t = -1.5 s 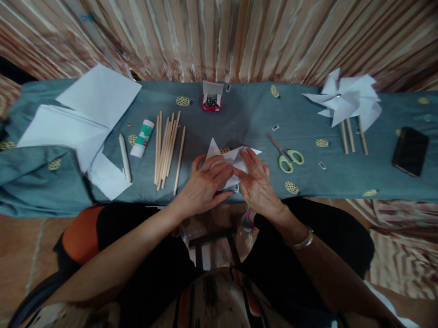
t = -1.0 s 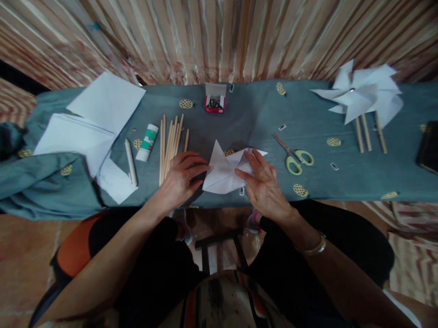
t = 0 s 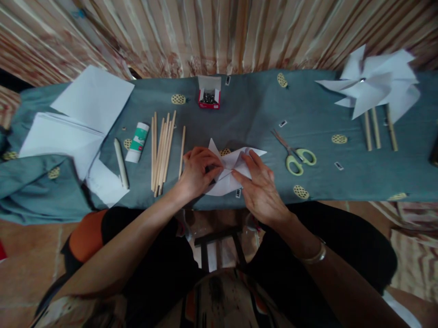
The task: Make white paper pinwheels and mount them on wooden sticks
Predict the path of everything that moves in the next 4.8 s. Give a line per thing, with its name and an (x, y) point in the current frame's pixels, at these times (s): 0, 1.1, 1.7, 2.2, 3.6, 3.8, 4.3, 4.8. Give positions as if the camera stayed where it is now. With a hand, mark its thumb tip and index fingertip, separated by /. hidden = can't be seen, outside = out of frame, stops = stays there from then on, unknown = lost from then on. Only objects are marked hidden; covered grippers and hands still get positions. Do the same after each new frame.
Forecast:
left hand: (222, 168)/(222, 170) (229, 167)/(224, 170) (231, 168)/(224, 168) (229, 167)/(224, 167) (228, 181)/(230, 176) (231, 183)/(232, 174) (234, 192)/(232, 179) (233, 191)/(233, 179)

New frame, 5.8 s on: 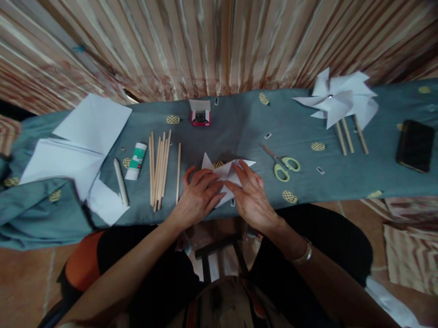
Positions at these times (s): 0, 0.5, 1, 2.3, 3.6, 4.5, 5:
white paper pinwheel: (224, 178) (224, 179) (225, 179) (222, 180) (221, 180) (219, 181) (214, 174)
left hand: (221, 194)/(225, 184) (221, 193)/(224, 185) (224, 195)/(226, 186) (213, 188)/(215, 179) (198, 176)/(202, 172) (207, 174)/(220, 175) (212, 182)/(217, 171)
right hand: (235, 190)/(223, 185) (236, 191)/(223, 185) (237, 193)/(224, 185) (232, 194)/(224, 186) (233, 187)/(223, 185) (233, 187)/(221, 184) (223, 191)/(216, 174)

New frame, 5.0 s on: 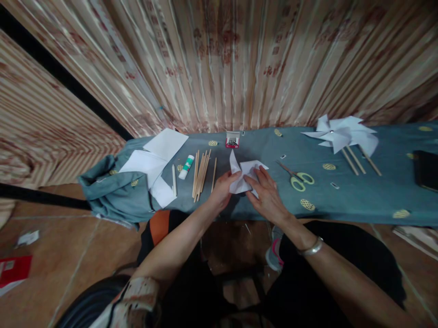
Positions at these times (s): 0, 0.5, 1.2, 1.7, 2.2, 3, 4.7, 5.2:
white paper pinwheel: (243, 174) (241, 160) (236, 160) (235, 162) (236, 162) (189, 141) (192, 132) (191, 132)
left hand: (244, 173)/(246, 171) (231, 158)/(238, 157) (240, 165)/(234, 160) (239, 165)/(234, 161) (237, 165)/(233, 160) (191, 141)/(187, 140) (194, 134)/(190, 133) (193, 133)/(190, 134)
right hand: (249, 190)/(244, 177) (251, 179)/(243, 163) (246, 182)/(236, 164) (245, 183)/(235, 164) (245, 184)/(236, 163) (236, 185)/(232, 170) unknown

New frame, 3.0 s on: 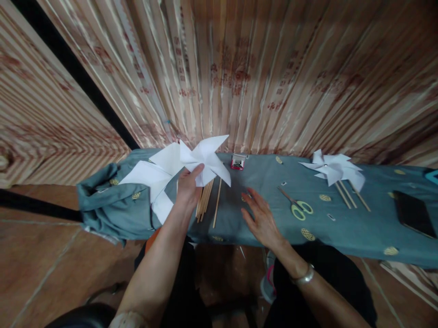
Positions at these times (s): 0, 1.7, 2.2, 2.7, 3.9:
left hand: (208, 164)/(202, 161) (211, 157)/(206, 155) stops

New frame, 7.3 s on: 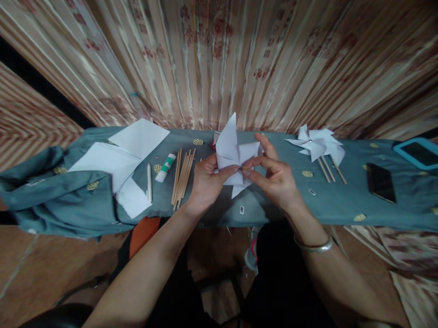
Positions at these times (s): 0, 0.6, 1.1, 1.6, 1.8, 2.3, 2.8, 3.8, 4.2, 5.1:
white paper pinwheel: (240, 165) (240, 166) (240, 166) (240, 167) (239, 167) (236, 164) (240, 167) (237, 171) (237, 171) (237, 176)
left hand: (240, 166)/(238, 162) (241, 168)/(238, 161) (240, 169)/(238, 162) (239, 172)/(238, 160) (238, 171)/(237, 162) (238, 167)/(235, 161) (243, 170)/(235, 164) (244, 175)/(233, 171) (244, 175)/(232, 170) (240, 178)/(233, 176)
right hand: (242, 171)/(243, 170) (243, 172)/(242, 170) (241, 171)/(242, 173) (241, 171)/(242, 173) (241, 172)/(241, 173) (246, 167)/(249, 156) (250, 165)/(242, 168) (236, 172)/(236, 168) (237, 172)/(236, 169) (239, 177)/(237, 177)

